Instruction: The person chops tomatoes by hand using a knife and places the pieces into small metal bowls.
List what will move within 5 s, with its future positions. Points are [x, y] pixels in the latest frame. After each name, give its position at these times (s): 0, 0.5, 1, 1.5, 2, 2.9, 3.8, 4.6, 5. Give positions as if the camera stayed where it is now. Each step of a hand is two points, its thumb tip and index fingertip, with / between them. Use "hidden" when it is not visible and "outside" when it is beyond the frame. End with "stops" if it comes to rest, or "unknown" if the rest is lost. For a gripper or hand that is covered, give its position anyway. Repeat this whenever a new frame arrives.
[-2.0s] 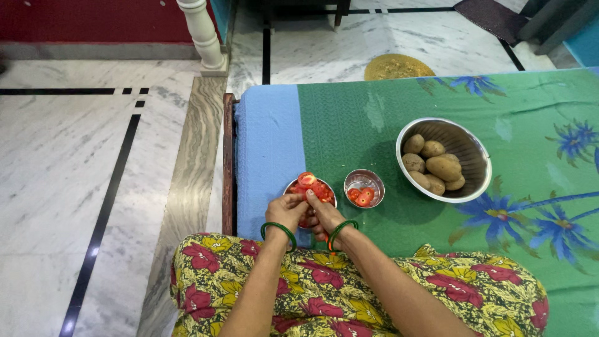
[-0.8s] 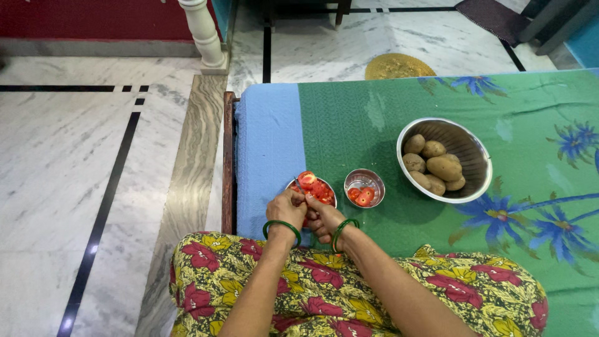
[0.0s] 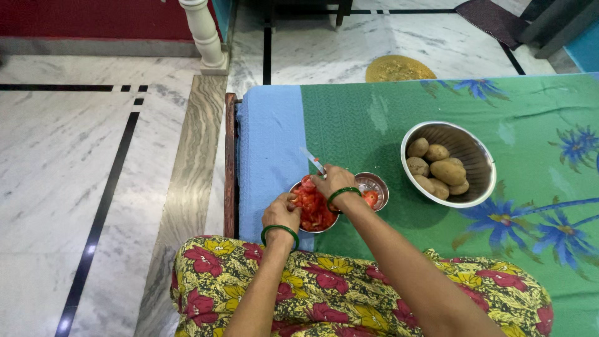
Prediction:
small knife with orange handle: [319, 168] [319, 159] [351, 175] [349, 183] [326, 188] [329, 189] [315, 198] [317, 198] [311, 193]
tomato chunk with pale core: [309, 183] [314, 177] [332, 195] [322, 194] [302, 204] [299, 201] [305, 205] stops
left hand: [297, 209]/[292, 197] [306, 209]/[299, 196] [308, 196]/[308, 188] [309, 194]/[315, 180] [307, 214]/[304, 190] [300, 207]/[302, 190] [312, 204]/[316, 195] [302, 199]/[305, 190] [311, 195]/[316, 192]
right hand: [311, 178]/[323, 176] [309, 177]/[320, 173] [333, 189]/[342, 188] [330, 189]/[337, 189] [334, 179]/[335, 200] [325, 198]/[333, 187] [306, 212]/[320, 206] [307, 212]/[315, 211] [311, 207]/[314, 216]

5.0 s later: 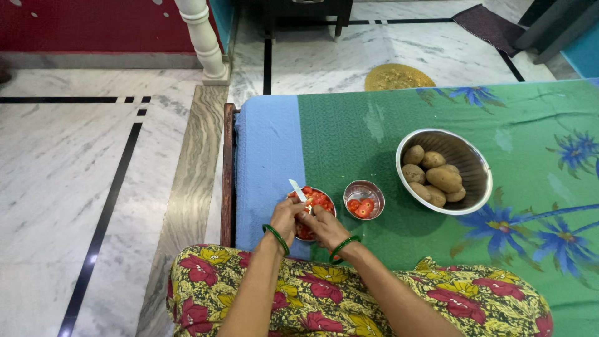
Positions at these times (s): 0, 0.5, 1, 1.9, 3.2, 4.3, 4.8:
small knife with orange handle: [304, 199] [301, 206] [303, 203] [312, 212] [305, 204] [311, 210] [305, 204]
left hand: [305, 202]/[310, 198] [294, 194]/[305, 201] [300, 208]/[308, 199] [296, 196]/[304, 198] [296, 195]/[307, 197] [299, 202]/[308, 203] [304, 206]/[312, 201]
right hand: [304, 213]/[308, 222] [307, 207]/[311, 228] [301, 215]/[313, 220] [316, 204]/[316, 226] [302, 214]/[313, 222] [298, 218]/[309, 229] [305, 214]/[311, 231]

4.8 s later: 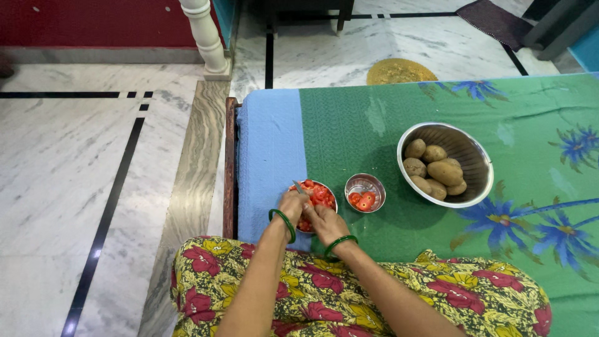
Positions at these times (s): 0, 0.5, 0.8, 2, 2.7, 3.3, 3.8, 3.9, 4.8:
small knife with orange handle: [306, 195] [311, 201] [306, 195] [313, 202] [312, 207] [307, 203] [309, 206] [306, 203] [302, 205]
left hand: [306, 198]/[313, 193] [305, 196]/[309, 196] [305, 196]/[309, 196] [303, 201]/[306, 194] [307, 211]/[304, 202] [304, 207]/[299, 201] [303, 210]/[301, 202] [302, 209]/[300, 201] [299, 205]/[295, 197]
right hand: [306, 205]/[312, 222] [301, 208]/[310, 213] [304, 204]/[310, 219] [315, 195]/[316, 218] [312, 199]/[320, 220] [310, 198]/[312, 223] [310, 198]/[318, 218] [310, 198]/[319, 218] [302, 201]/[309, 223]

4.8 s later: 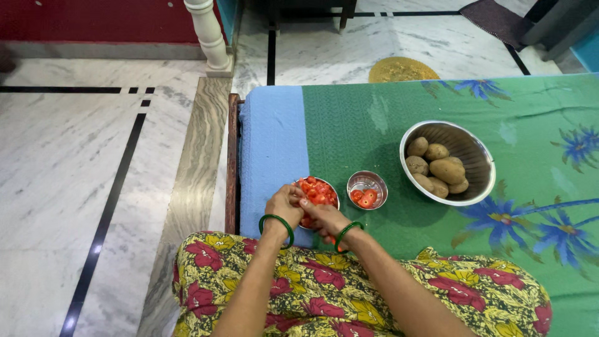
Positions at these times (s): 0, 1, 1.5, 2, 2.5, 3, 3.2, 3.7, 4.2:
small knife with orange handle: [305, 203] [309, 198] [308, 199] [308, 198] [307, 198] [306, 201] [306, 201] [308, 199] [327, 197]
left hand: [303, 203]/[298, 195] [300, 203]/[297, 195] [307, 201]/[304, 198] [307, 203]/[306, 198] [302, 202]/[302, 197] [303, 201]/[302, 198] [304, 202]/[302, 199] [299, 199]/[298, 196] [289, 193]/[291, 184]
right hand: [305, 199]/[313, 222] [311, 194]/[321, 215] [312, 194]/[317, 214] [310, 195]/[311, 218] [309, 195]/[318, 217] [308, 196]/[310, 218] [308, 196]/[315, 218] [311, 193]/[317, 213] [321, 188]/[327, 202]

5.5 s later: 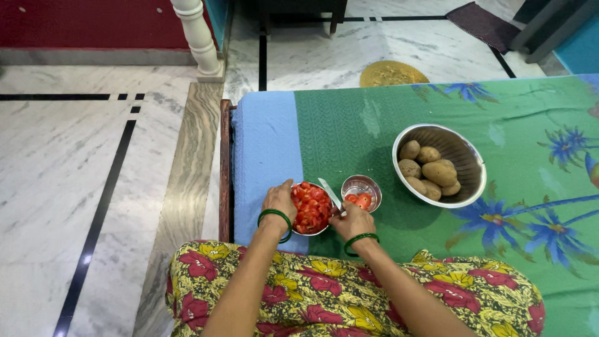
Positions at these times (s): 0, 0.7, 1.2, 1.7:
small knife with orange handle: [336, 201] [334, 207] [301, 162] [350, 197]
steel bowl of chopped tomatoes: [308, 209] [310, 203] [283, 154] [264, 153]
left hand: [285, 199]/[288, 180] [285, 191]/[288, 181] [278, 189]/[279, 178] [292, 186]/[295, 175]
right hand: [332, 219]/[337, 214] [328, 223]/[332, 221] [296, 182]/[300, 171] [345, 214]/[357, 200]

